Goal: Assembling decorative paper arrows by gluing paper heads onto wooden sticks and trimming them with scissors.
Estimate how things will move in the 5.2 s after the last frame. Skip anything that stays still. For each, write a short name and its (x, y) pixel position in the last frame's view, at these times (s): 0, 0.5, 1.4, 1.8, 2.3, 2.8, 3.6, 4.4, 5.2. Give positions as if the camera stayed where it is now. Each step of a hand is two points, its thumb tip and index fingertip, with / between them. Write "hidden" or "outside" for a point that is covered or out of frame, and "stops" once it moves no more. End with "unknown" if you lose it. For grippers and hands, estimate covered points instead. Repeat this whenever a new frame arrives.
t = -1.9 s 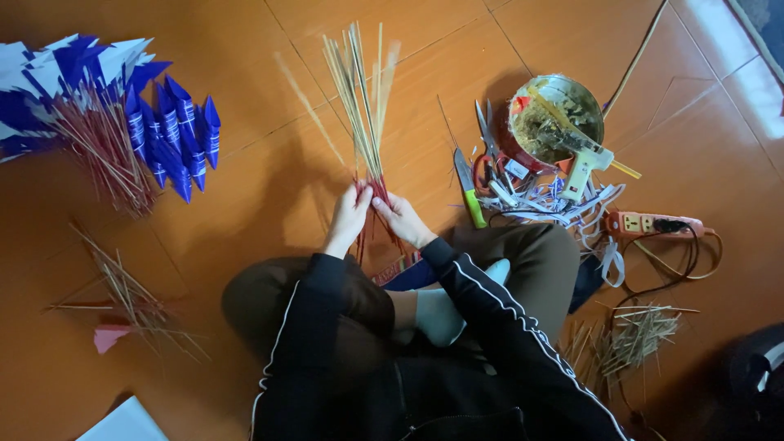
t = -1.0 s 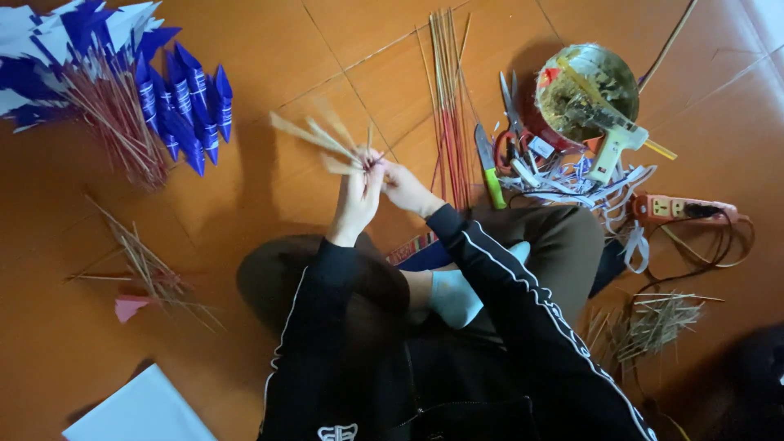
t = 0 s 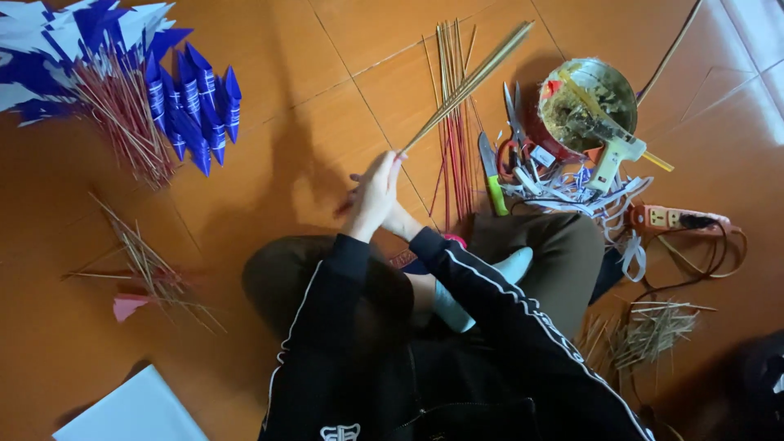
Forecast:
bunch of red-ended bamboo sticks: (429, 126) (378, 197) (368, 198) (369, 195) (364, 197) (378, 191) (376, 201) (377, 203) (360, 190)
left hand: (402, 159)/(403, 153) (373, 199)/(375, 202) (386, 195)/(384, 197) (392, 196)/(391, 197) (394, 197)/(394, 199) (384, 191)/(386, 185) (390, 176)/(389, 176) (402, 203)/(404, 196) (390, 193)/(393, 192)
right hand: (373, 206)/(379, 201) (408, 197)/(410, 192) (407, 199)/(409, 196) (409, 196)/(410, 193) (403, 201)/(406, 197) (400, 190)/(406, 185) (616, 223)/(624, 207) (443, 216)/(436, 198) (398, 198)/(399, 195)

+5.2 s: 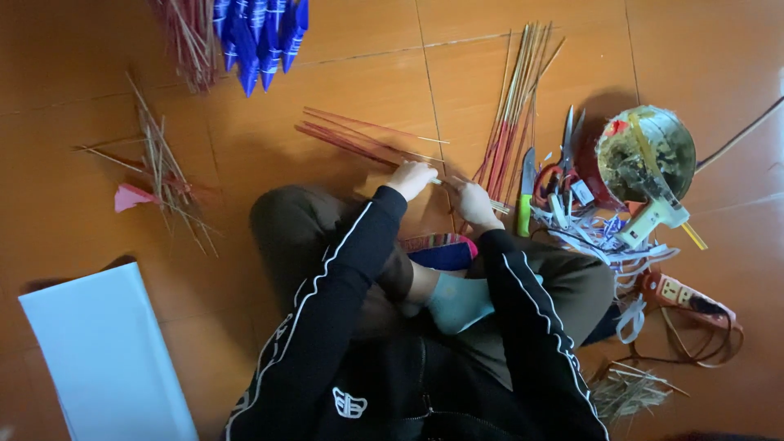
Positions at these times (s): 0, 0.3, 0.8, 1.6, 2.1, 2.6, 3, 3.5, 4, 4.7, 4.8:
bunch of red-ended bamboo sticks: (404, 165) (406, 167) (404, 102) (407, 159) (406, 159) (411, 158) (404, 164) (409, 172) (411, 173) (387, 145) (380, 138)
left hand: (432, 177)/(434, 177) (428, 178)/(432, 178) (414, 115)/(423, 116) (417, 161)/(424, 163) (413, 160)/(418, 164) (434, 169)/(433, 168) (436, 171)/(443, 174) (435, 180)/(441, 178) (444, 183)/(443, 183) (454, 168)/(452, 167) (449, 164)/(448, 162)
right hand: (443, 186)/(443, 182) (448, 185)/(448, 181) (506, 181)/(503, 168) (455, 186)/(449, 172) (454, 179)/(459, 171) (453, 176)/(458, 175) (453, 181)/(457, 180) (453, 183)/(459, 186) (459, 191)/(466, 192) (654, 278)/(666, 269) (658, 332)/(659, 336)

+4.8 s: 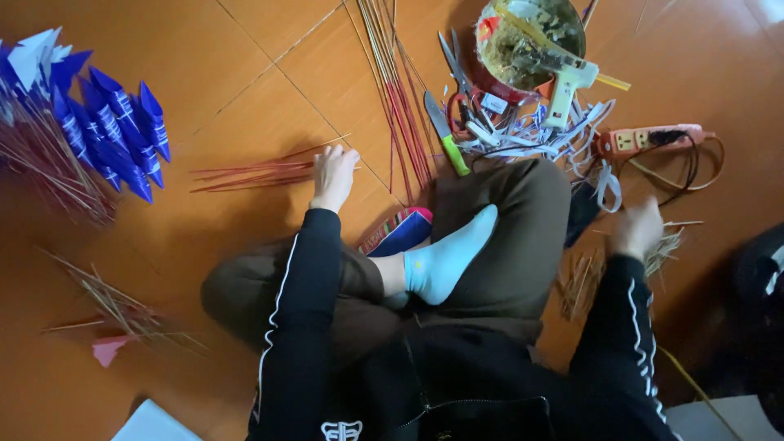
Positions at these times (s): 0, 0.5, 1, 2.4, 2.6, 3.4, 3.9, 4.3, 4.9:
bunch of red-ended bamboo sticks: (394, 88) (394, 88) (389, 86) (362, 117) (441, 103) (313, 162) (312, 163) (310, 162) (307, 177)
left hand: (355, 161)/(353, 160) (351, 162)/(336, 143) (347, 165)/(331, 145) (357, 145)/(362, 143) (376, 143)/(377, 149) (308, 161)/(312, 163) (328, 158)/(329, 158) (327, 156)/(328, 158) (348, 163)/(352, 164)
right hand: (628, 204)/(631, 207) (547, 136)/(540, 135) (398, 134)/(405, 133) (357, 185)/(358, 184) (356, 210)/(366, 208) (369, 153)/(358, 150) (361, 156)/(365, 154) (356, 152)/(362, 151) (357, 166)/(363, 165)

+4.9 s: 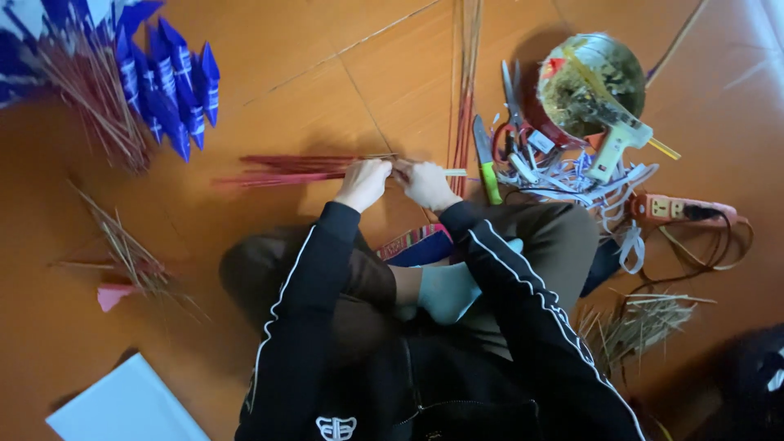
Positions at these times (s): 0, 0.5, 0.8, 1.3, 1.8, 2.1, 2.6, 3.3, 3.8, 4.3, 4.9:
bunch of red-ended bamboo sticks: (343, 176) (343, 182) (349, 181) (369, 194) (348, 180) (320, 174) hidden hidden hidden hidden hidden
thin bunch of red-ended bamboo sticks: (466, 98) (466, 98) (466, 98) (466, 98) (466, 98) (466, 98) (466, 98) (454, 101) (423, 137) (397, 164) (357, 164)
left hand: (384, 171)/(387, 173) (387, 177)/(387, 175) (394, 177)/(393, 180) (429, 180)/(434, 186) (413, 165)/(415, 169) (393, 169)/(395, 169) (376, 191)/(376, 149) (403, 164)/(395, 148) (426, 156)/(433, 156) (398, 169)/(402, 164) (377, 162)/(381, 161)
right hand: (393, 176)/(399, 176) (396, 177)/(404, 179) (407, 183)/(415, 186) (447, 182)/(452, 190) (605, 172)/(600, 181) (662, 300)/(669, 297) (521, 170)/(519, 168) (448, 157)/(456, 151) (409, 176)/(410, 163) (411, 206)/(415, 198) (418, 167)/(412, 165)

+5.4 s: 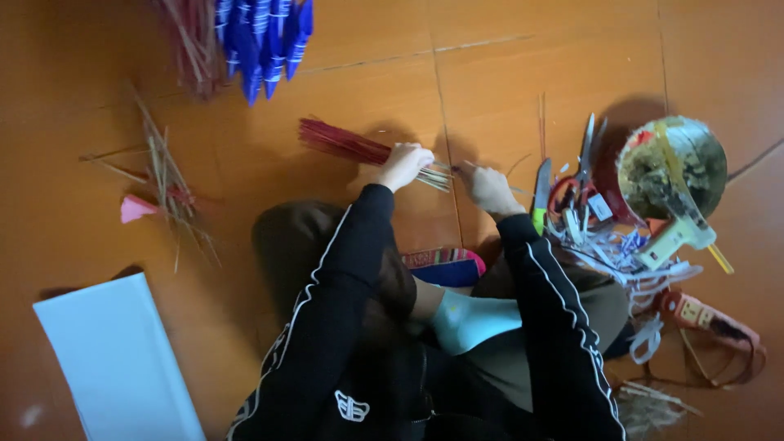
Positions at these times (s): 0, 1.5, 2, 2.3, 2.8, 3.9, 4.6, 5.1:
thin bunch of red-ended bamboo sticks: (410, 157) (424, 164) (438, 168) (431, 178) (480, 210) hidden hidden hidden
knife with green handle: (540, 202) (540, 202) (540, 202) (540, 202) (540, 202) (525, 181) (524, 167) (525, 172)
left hand: (434, 162)/(429, 165) (452, 172)/(451, 174) (456, 178)/(463, 177) (462, 182)/(467, 179) (508, 231)/(498, 231) (423, 164)/(425, 161) (395, 147)/(390, 142) (389, 134)/(387, 140)
right hand: (460, 171)/(460, 171) (462, 179)/(466, 179) (471, 187)/(475, 193) (476, 186)/(482, 192) (515, 234)/(521, 243) (513, 202)/(524, 188) (515, 189)/(522, 178) (514, 187)/(522, 184)

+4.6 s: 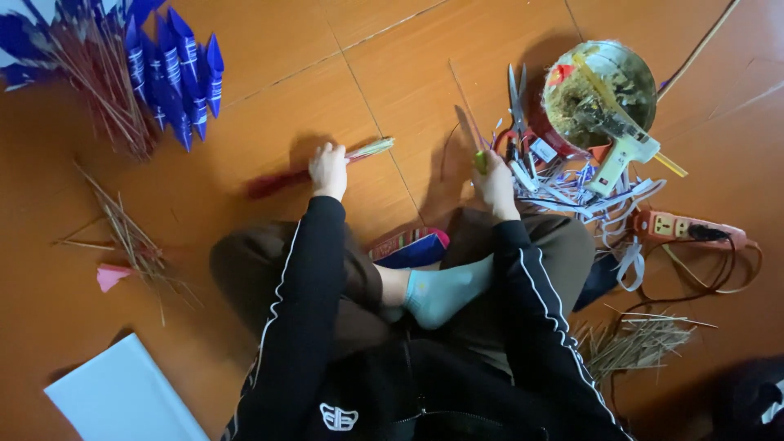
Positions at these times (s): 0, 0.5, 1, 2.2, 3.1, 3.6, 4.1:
bunch of red-ended bamboo sticks: (322, 167) (319, 167) (314, 183) stops
knife with green handle: (477, 147) (479, 151) (416, 162) (403, 198) (405, 230) (406, 231) (409, 225)
single thin bamboo stick: hidden hidden (322, 111) (356, 210) (387, 217) (389, 216) (395, 209)
left hand: (349, 161)/(343, 157) (338, 150)/(338, 156) (343, 134)/(339, 129) (355, 196)/(354, 193) (388, 211)/(389, 217) (390, 212)/(392, 218) (390, 207)/(394, 210)
right hand: (475, 170)/(480, 157) (473, 169)/(481, 163) (399, 185)/(400, 176) (403, 215)/(398, 182) (414, 235)/(400, 208) (411, 237)/(397, 211) (416, 227)/(402, 211)

